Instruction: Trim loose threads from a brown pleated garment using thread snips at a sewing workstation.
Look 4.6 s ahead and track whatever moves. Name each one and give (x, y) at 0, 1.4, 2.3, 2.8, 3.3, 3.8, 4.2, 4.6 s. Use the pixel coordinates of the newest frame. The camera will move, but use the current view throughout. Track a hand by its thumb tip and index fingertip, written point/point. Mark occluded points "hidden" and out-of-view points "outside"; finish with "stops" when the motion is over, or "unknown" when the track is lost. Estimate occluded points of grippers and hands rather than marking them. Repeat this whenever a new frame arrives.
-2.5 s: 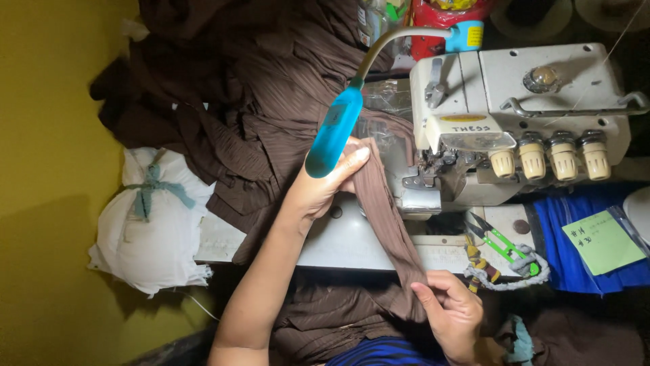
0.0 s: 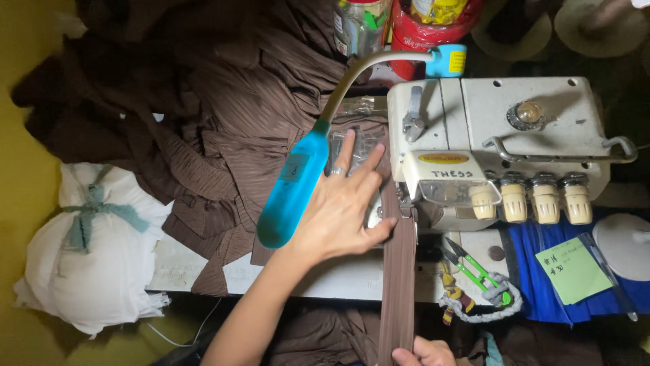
brown pleated garment: (398, 259) (395, 291) (398, 301) (395, 290) (405, 271) (404, 259) (370, 269) (351, 269)
left hand: (394, 222)/(373, 186) (366, 357)/(365, 347) (390, 352)/(383, 360) (381, 345)/(387, 331) (385, 286)/(398, 262) (388, 237)/(394, 209) (279, 291)/(276, 262) (298, 237)/(278, 242)
right hand: (395, 350)/(412, 365) (395, 354)/(397, 340) (402, 365)/(399, 357) (400, 353)/(405, 335) (418, 307)/(431, 272) (414, 273)/(432, 239) (417, 304)/(429, 292) (404, 304)/(414, 285)

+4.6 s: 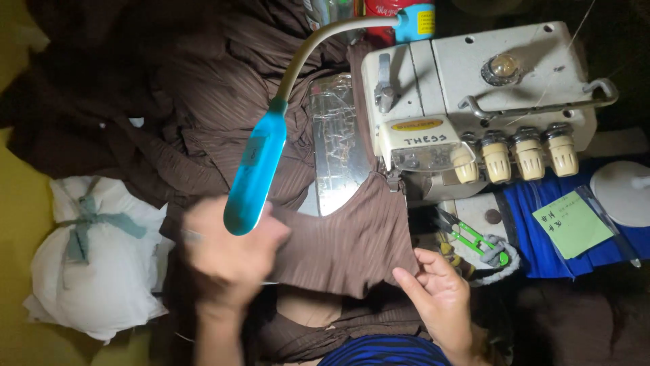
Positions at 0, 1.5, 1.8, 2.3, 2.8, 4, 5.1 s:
brown pleated garment: (340, 244) (320, 246) (315, 246) (292, 218) (270, 194) (279, 200) (287, 204)
left hand: (281, 216)/(261, 223) (421, 307)/(411, 286) (384, 271)/(397, 256) (359, 223)/(384, 205) (354, 183)/(364, 149) (339, 251)/(347, 246) (336, 320)/(332, 313)
right hand: (399, 273)/(407, 254) (424, 272)/(420, 267) (411, 271)/(409, 286) (401, 206)/(410, 231) (407, 217)/(386, 229) (407, 263)/(370, 253) (468, 298)/(466, 290)

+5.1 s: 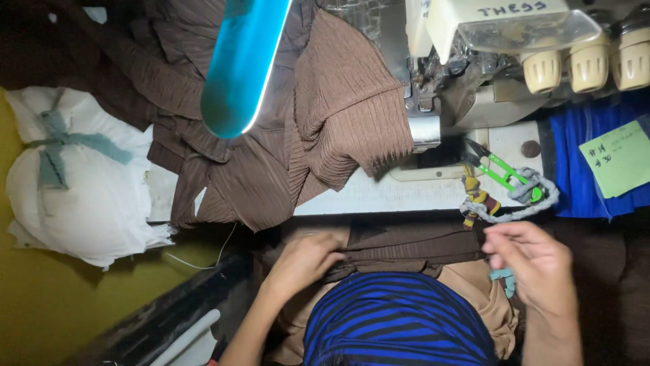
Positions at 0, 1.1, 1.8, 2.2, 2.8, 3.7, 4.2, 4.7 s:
green thread snips: (500, 171) (523, 217) (470, 227) (515, 171) (531, 176) stops
brown fabric band with ring: (396, 247) (368, 254) (395, 264) (360, 273) (386, 274) (402, 239) (285, 215) (414, 196)
left hand: (344, 257)/(340, 249) (321, 280)/(345, 234) (383, 270)/(409, 213) (393, 319)/(427, 296) (377, 290)/(410, 256) (385, 270)/(378, 244) (109, 226)/(120, 226) (419, 211)/(423, 187)
right hand: (491, 238)/(489, 229) (503, 227)/(535, 185) (455, 230)/(468, 201) (494, 175)/(525, 148) (391, 274)/(385, 272) (405, 245)/(389, 231) (492, 184)/(489, 166) (432, 191)/(413, 205)

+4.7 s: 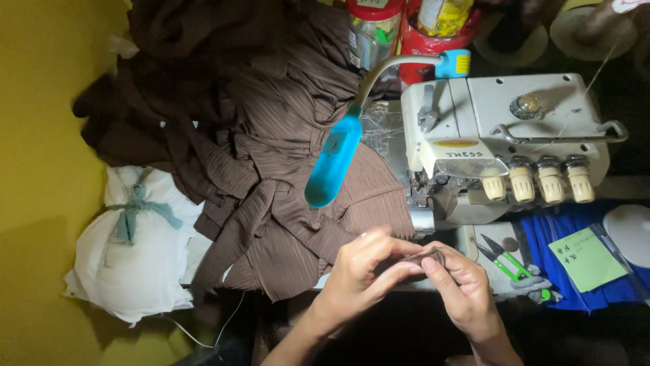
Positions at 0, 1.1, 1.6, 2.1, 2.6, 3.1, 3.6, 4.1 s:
brown pleated garment: (320, 208) (320, 208) (320, 208) (312, 200) (310, 198) (317, 193) (310, 192) (330, 200)
brown fabric band with ring: (414, 261) (406, 256) (401, 260) (387, 223) (387, 217) (377, 220) (397, 222) hidden
left hand: (417, 268)/(420, 253) (386, 253)/(403, 246) (379, 254)/(406, 248) (371, 206)/(383, 193) (376, 196)/(372, 209) (383, 153)/(380, 155) (393, 194)/(392, 197) (410, 233)/(420, 210)
right hand: (427, 260)/(414, 272) (418, 254)/(404, 254) (418, 252)/(410, 263) (403, 187)/(404, 193) (418, 203)/(399, 187) (416, 217)/(401, 189) (417, 211)/(408, 187) (420, 223)/(422, 231)

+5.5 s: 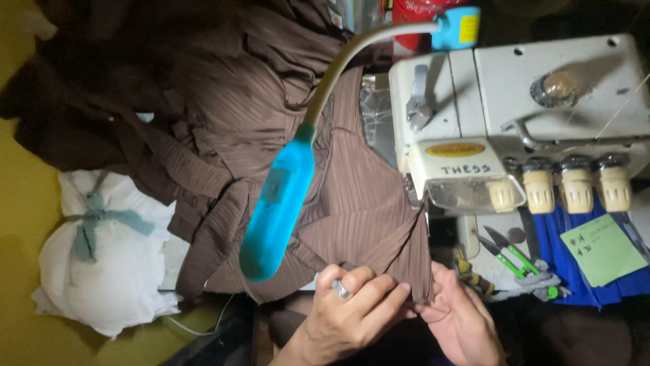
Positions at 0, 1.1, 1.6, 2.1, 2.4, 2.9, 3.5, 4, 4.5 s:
brown pleated garment: (335, 208) (332, 218) (329, 222) (329, 222) (331, 220) (328, 224) (330, 230) (324, 227) (329, 217)
left hand: (410, 309)/(404, 286) (404, 308)/(409, 294) (401, 304)/(398, 299) (404, 285)/(394, 292) (401, 281)/(385, 277) (408, 286)/(377, 276) (408, 313)/(413, 306) (397, 299)/(415, 282) (398, 248)/(399, 243)
right hand: (451, 273)/(404, 255) (426, 291)/(407, 264) (417, 304)/(409, 277) (421, 304)/(415, 299) (422, 286)/(427, 305) (419, 284)/(413, 290) (423, 288)/(433, 310) (424, 294)/(408, 300) (417, 284)/(426, 314)

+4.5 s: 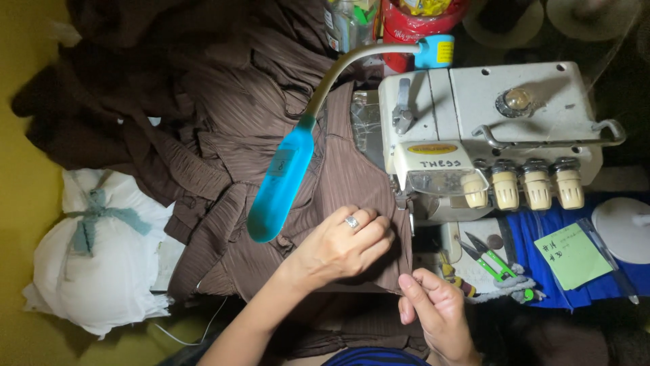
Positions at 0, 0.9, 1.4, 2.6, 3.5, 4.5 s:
brown pleated garment: (325, 208) (316, 201) (301, 195) (338, 231) (358, 246) (362, 230)
brown fabric band with ring: hidden hidden hidden hidden (383, 272) (321, 269)
left hand: (386, 237)/(387, 234) (379, 253)/(394, 232) (375, 219)/(386, 191) (405, 257)/(402, 209) (345, 338)/(322, 303) (246, 314)/(267, 320)
right hand: (403, 278)/(412, 307) (409, 217)/(411, 253) (419, 233)/(421, 272) (391, 307)/(388, 283) (371, 310)/(363, 302) (381, 328)/(380, 317)

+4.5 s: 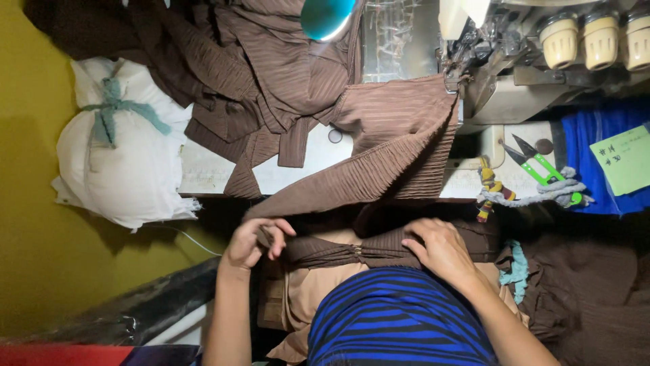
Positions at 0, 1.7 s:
brown fabric band with ring: (345, 183) (457, 236)
left hand: (271, 223)/(292, 230) (346, 213)/(353, 205)
right hand: (406, 241)/(405, 231) (607, 293)/(598, 281)

